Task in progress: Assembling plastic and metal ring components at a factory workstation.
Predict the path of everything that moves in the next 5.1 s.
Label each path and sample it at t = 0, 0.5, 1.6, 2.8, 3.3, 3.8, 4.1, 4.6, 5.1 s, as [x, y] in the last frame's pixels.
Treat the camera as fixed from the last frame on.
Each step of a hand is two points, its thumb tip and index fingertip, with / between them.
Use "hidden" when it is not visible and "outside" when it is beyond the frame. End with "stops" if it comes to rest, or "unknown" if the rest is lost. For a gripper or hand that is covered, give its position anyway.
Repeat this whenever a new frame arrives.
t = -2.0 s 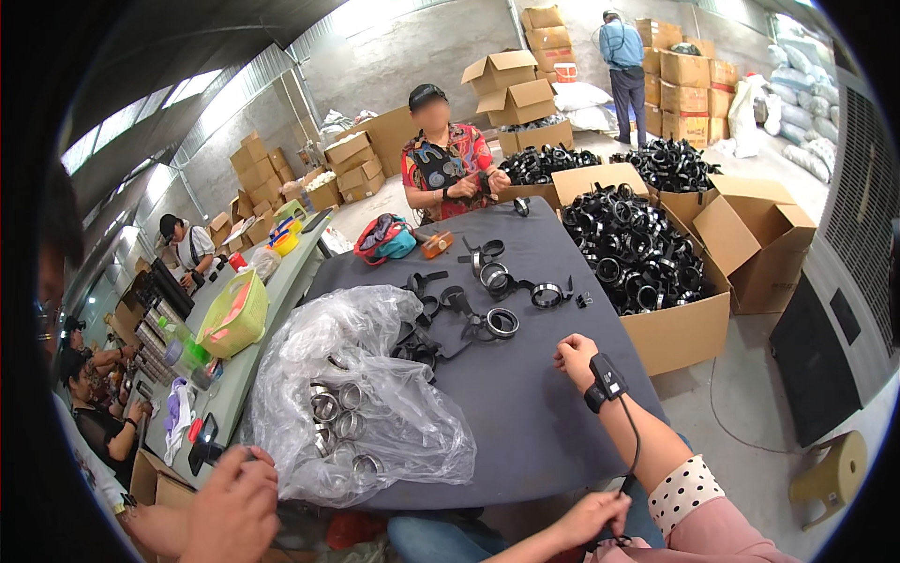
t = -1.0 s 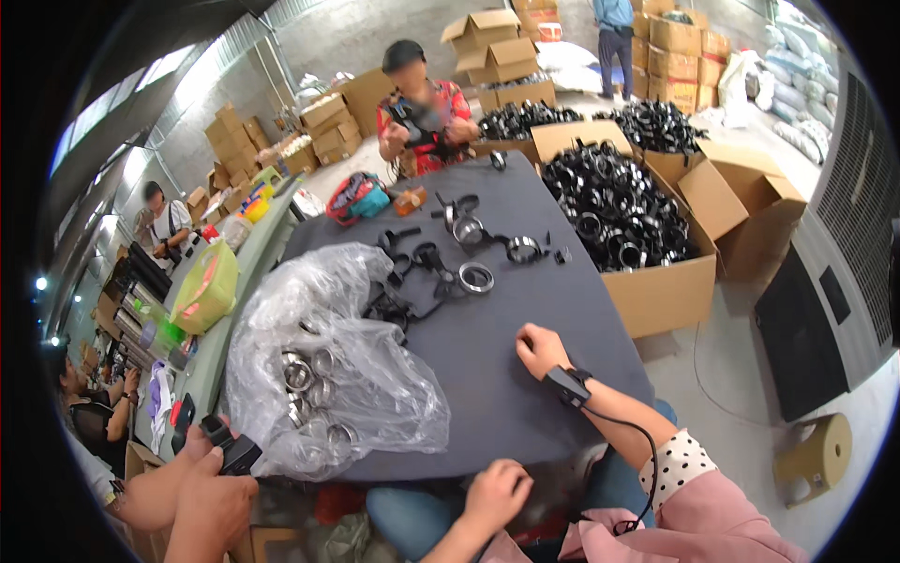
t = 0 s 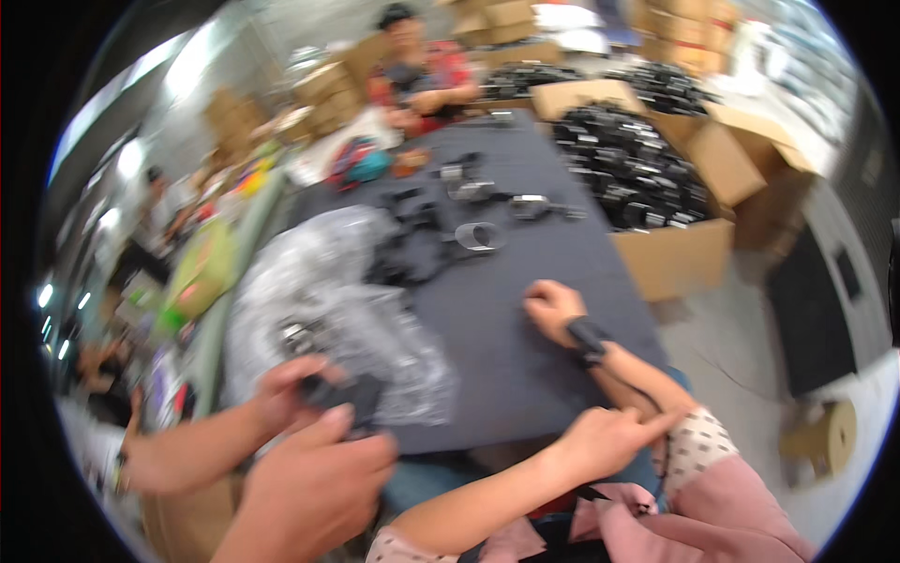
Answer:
left hand: [634, 423]/[675, 397] [411, 466]/[415, 430] [351, 377]/[375, 393] [400, 311]/[401, 313] [406, 335]/[405, 336] [352, 282]/[358, 287] [345, 293]/[353, 296] [353, 306]/[361, 309] [374, 307]/[379, 310]
right hand: [542, 299]/[539, 296] [547, 295]/[546, 297] [558, 296]/[558, 294] [544, 305]/[544, 305] [545, 299]/[548, 302] stops

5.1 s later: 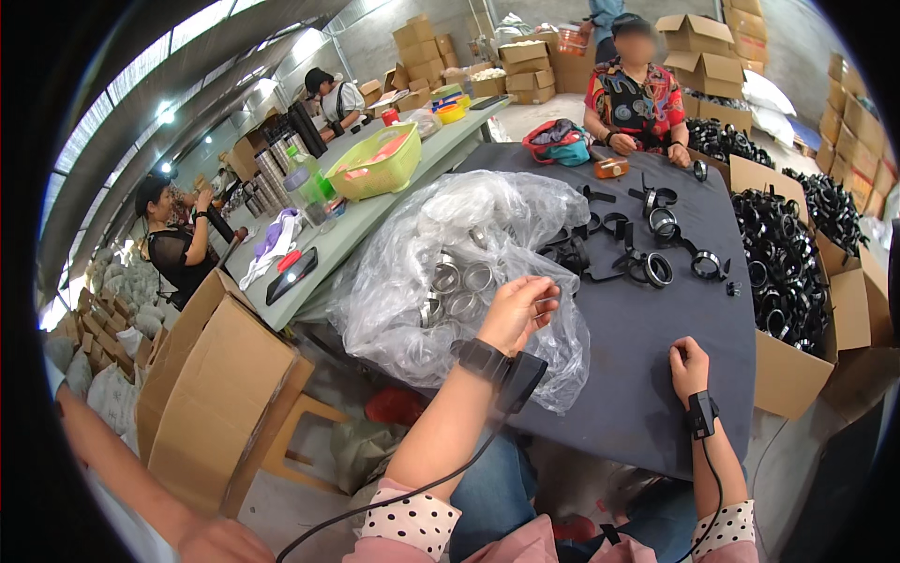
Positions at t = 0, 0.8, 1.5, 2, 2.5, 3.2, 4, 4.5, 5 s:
left hand: [547, 282]/[548, 286] [539, 285]/[542, 289] [537, 315]/[536, 317] [546, 334]/[539, 327] [564, 354]/[559, 343] [570, 375]/[569, 363] [578, 377]/[575, 364] [575, 380]/[571, 367] [580, 385]/[579, 368]

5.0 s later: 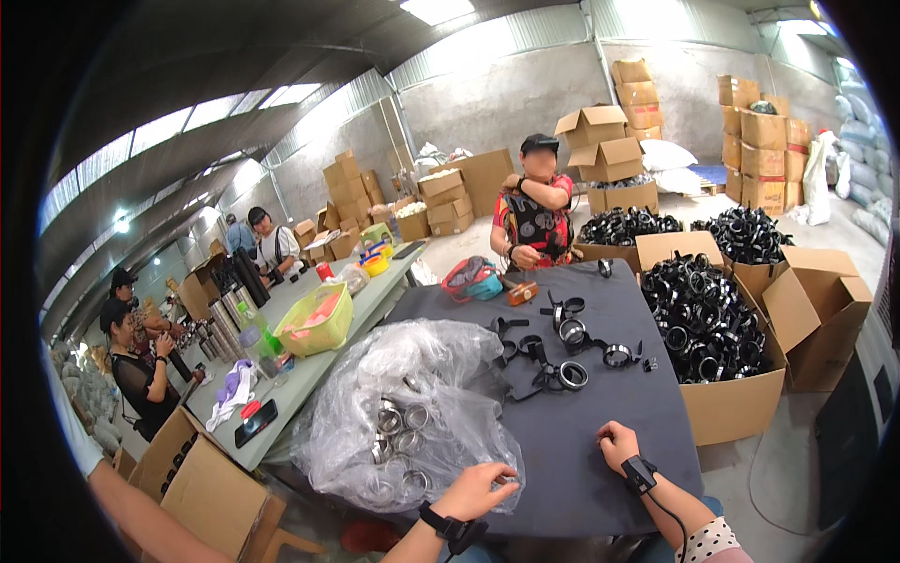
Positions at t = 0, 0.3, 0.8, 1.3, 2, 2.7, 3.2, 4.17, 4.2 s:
left hand: [516, 486]/[513, 474] [520, 488]/[518, 474] [520, 487]/[519, 474] [520, 487]/[519, 474] [520, 488]/[518, 474] [519, 489]/[517, 476] [522, 486]/[520, 474] [519, 514]/[514, 497] [521, 517]/[516, 500]

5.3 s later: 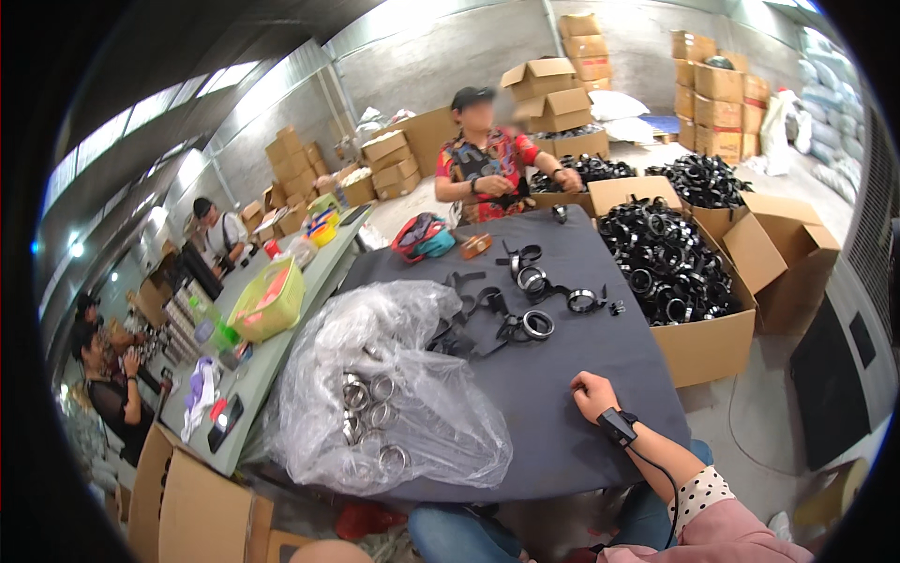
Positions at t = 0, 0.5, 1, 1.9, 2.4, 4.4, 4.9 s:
right hand: [578, 389]/[573, 385] [570, 391]/[566, 386] [574, 388]/[571, 383] [640, 375]/[640, 371] [651, 329]/[642, 333] [629, 316]/[631, 311] [620, 338]/[626, 338]

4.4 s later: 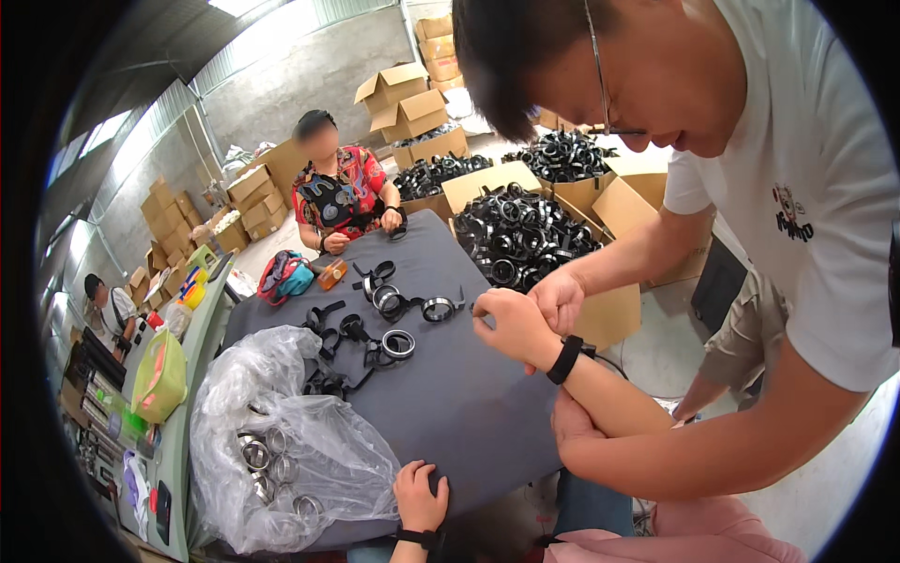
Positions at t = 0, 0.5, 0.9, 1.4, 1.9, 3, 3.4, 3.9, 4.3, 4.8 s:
right hand: [489, 310]/[490, 304] [487, 334]/[494, 332] [488, 326]/[496, 323] [468, 351]/[475, 345] [472, 340]/[478, 328] [486, 338]/[493, 334] [474, 356]/[479, 355] [473, 362]/[475, 361] [475, 359]/[479, 362] [479, 362]/[482, 367]

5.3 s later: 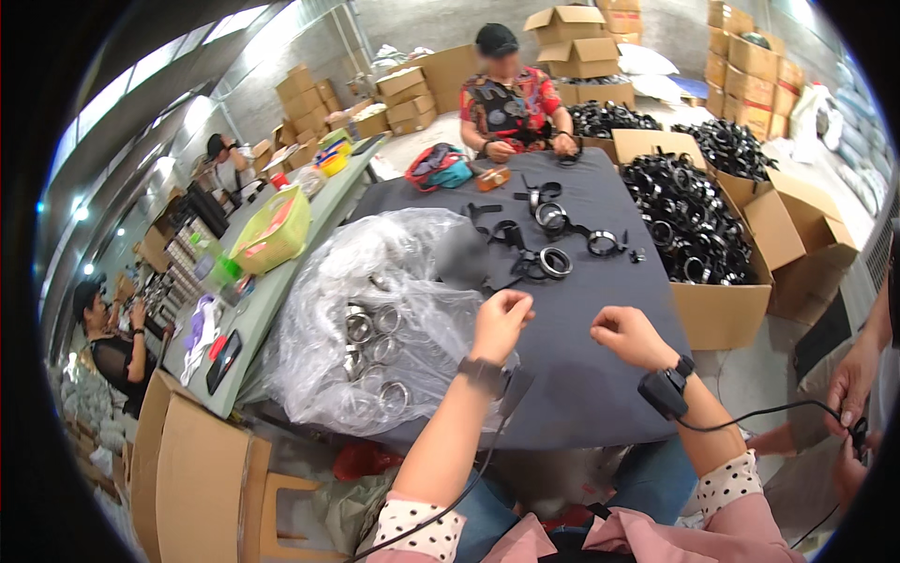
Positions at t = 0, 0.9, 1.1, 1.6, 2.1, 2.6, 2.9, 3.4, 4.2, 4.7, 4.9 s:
left hand: [527, 299]/[527, 300] [552, 283]/[546, 280] [514, 263]/[516, 261] [481, 291]/[485, 291] [472, 380]/[470, 376] [461, 378]/[459, 376] [464, 379]/[462, 376] [465, 379]/[463, 377] [467, 379]/[464, 376] [471, 381]/[468, 378] [477, 379]/[470, 371]
right hand: [594, 334]/[594, 333] [515, 446]/[501, 433] [516, 445]/[504, 436] [510, 456]/[500, 449] [606, 340]/[607, 339] [619, 329]/[617, 329] [619, 328]/[617, 328] [619, 329]/[617, 329] [615, 335]/[614, 334] stops

